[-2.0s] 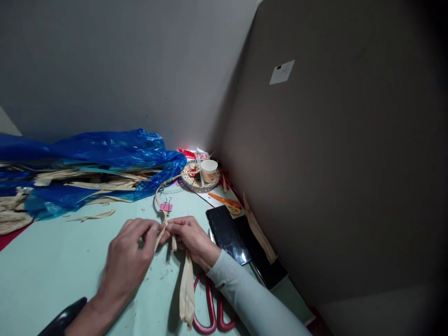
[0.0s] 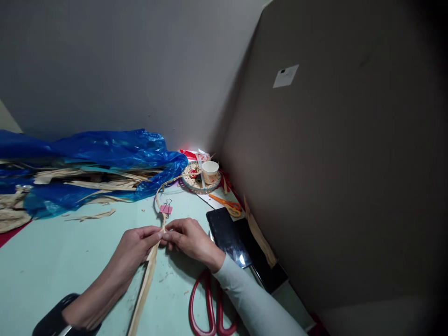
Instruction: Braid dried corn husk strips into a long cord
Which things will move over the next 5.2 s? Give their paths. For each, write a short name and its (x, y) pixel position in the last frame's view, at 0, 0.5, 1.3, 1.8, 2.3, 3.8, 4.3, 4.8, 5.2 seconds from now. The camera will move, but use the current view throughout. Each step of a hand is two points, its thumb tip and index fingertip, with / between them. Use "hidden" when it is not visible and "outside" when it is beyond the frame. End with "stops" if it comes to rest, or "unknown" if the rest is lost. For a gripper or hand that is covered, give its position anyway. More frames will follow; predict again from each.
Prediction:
wide dried corn husk: (260, 237) (260, 237) (260, 237) (260, 237) (260, 237) (260, 237) (247, 211) (223, 231) (190, 259)
left hand: (169, 233)/(168, 238) (171, 237)/(162, 241) (164, 235)/(163, 245) (169, 248)/(172, 255) (176, 228)/(168, 237) unknown
right hand: (162, 236)/(162, 244) (166, 248)/(166, 243) (167, 232)/(164, 242) (168, 235)/(167, 240) (169, 234)/(166, 245) (172, 235)/(171, 244) (254, 216)/(252, 216) unknown

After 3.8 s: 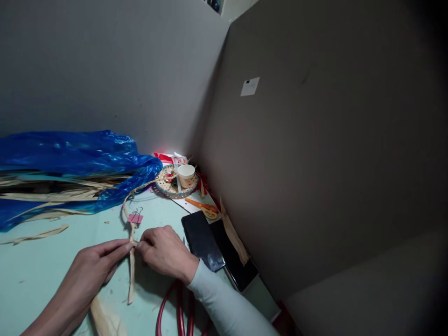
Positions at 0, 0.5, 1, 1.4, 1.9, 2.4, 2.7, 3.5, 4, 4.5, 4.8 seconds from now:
wide dried corn husk: (234, 235) (221, 212) (196, 235) (157, 270) (159, 274) (156, 279) (160, 267) (156, 276) (155, 281) (154, 272) (233, 214)
right hand: (139, 247)/(138, 257) (228, 217)/(226, 217) unknown

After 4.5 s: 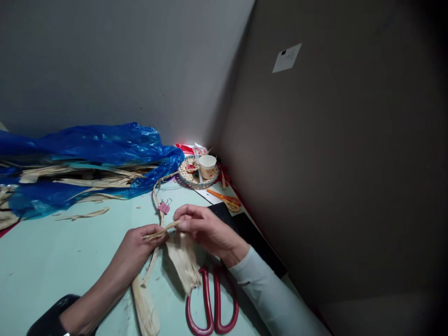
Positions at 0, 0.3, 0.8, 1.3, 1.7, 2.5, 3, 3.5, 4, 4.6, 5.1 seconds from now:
wide dried corn husk: (182, 257) (266, 208) (227, 195) (245, 224) stops
narrow corn husk strip: hidden (193, 237) (179, 265) (189, 262) (176, 264) (192, 273) (173, 237) (188, 288) (201, 287) hidden hidden
left hand: (173, 235)/(169, 239) (173, 234)/(169, 241) (172, 233)/(167, 239) (169, 227)/(167, 234) (166, 226)/(159, 223) (168, 228)/(163, 231) (165, 230)/(164, 231) (169, 228)/(162, 235) (168, 229)/(164, 231) (166, 231)/(165, 229) (165, 232)/(165, 230)
right hand: (181, 228)/(181, 220) (276, 193)/(276, 186) (227, 191)/(227, 188) (179, 230)/(180, 234) (174, 232)/(178, 238) (176, 241)/(166, 237) (178, 237)/(166, 241) (178, 245)/(169, 245) (167, 238)/(164, 240) (165, 242)/(163, 248) (161, 253)/(157, 248)

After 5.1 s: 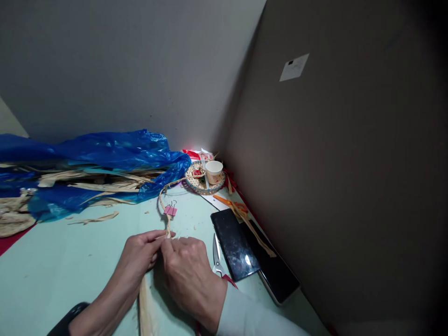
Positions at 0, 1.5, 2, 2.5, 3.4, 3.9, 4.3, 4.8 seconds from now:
left hand: (173, 238)/(173, 236) (168, 241)/(164, 250) (175, 255)/(177, 260) (180, 235)/(172, 247) (173, 242)/(175, 247) (174, 247)/(168, 257) (167, 248)/(160, 269) (169, 268)/(178, 274)
right hand: (169, 260)/(165, 255) (170, 238)/(169, 259) (169, 240)/(167, 253) (167, 243)/(169, 264) (173, 274)/(167, 266) (166, 242)/(168, 258) (171, 243)/(171, 264) (167, 245)/(173, 263)

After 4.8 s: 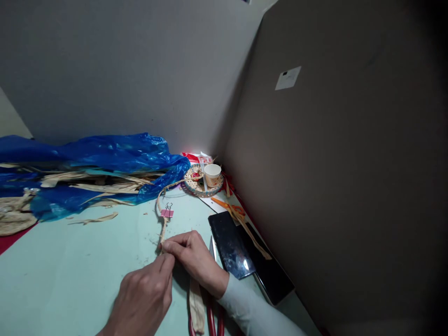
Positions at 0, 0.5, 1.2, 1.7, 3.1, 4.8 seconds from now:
wide dried corn husk: (251, 235) (251, 235) (251, 235) (251, 235) (251, 235) (230, 241)
left hand: (165, 268)/(174, 274) (172, 242)/(166, 251) (171, 249)/(167, 255) (170, 248)/(166, 245) (164, 243)/(160, 248) (170, 244)/(169, 241)
right hand: (164, 245)/(169, 263) (163, 242)/(161, 265) (167, 263)/(165, 266) (167, 244)/(164, 250) (163, 246)/(160, 257) (218, 224)/(221, 227)

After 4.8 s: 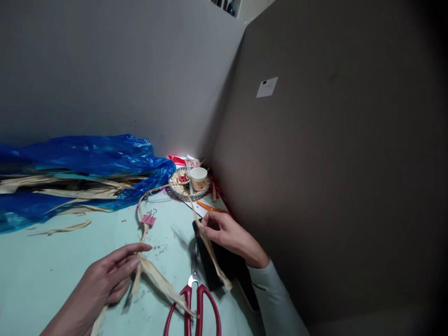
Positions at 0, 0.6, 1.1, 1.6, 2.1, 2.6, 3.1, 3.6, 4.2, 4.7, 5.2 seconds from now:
braided corn husk cord: (143, 238) (144, 234) (142, 239) (144, 237) (142, 237) (143, 238) (139, 211) (142, 234) (144, 234) (143, 236) (141, 240)
wide dried corn husk: (209, 247) (166, 275) (160, 280) (165, 282) (162, 283) (161, 283) (156, 280) (155, 285) (158, 288) (160, 291) (157, 295)
left hand: (147, 253)/(148, 250) (148, 255)/(146, 251) (149, 253)/(146, 259) (150, 256)/(147, 260) (154, 254)/(145, 265) (151, 257)/(143, 267) (151, 261)/(145, 266) (154, 265)/(151, 259) (154, 268)/(152, 257) (153, 264)/(152, 257) (149, 261)/(151, 259)
right hand: (200, 229)/(203, 232) (154, 253)/(154, 253) (147, 255)/(146, 258) (151, 254)/(153, 251) (150, 261)/(151, 261) (155, 254)/(157, 256) (152, 258)/(158, 248) (150, 261)/(152, 251) (151, 263)/(154, 251) (152, 262)/(156, 252) (151, 266)/(153, 256)

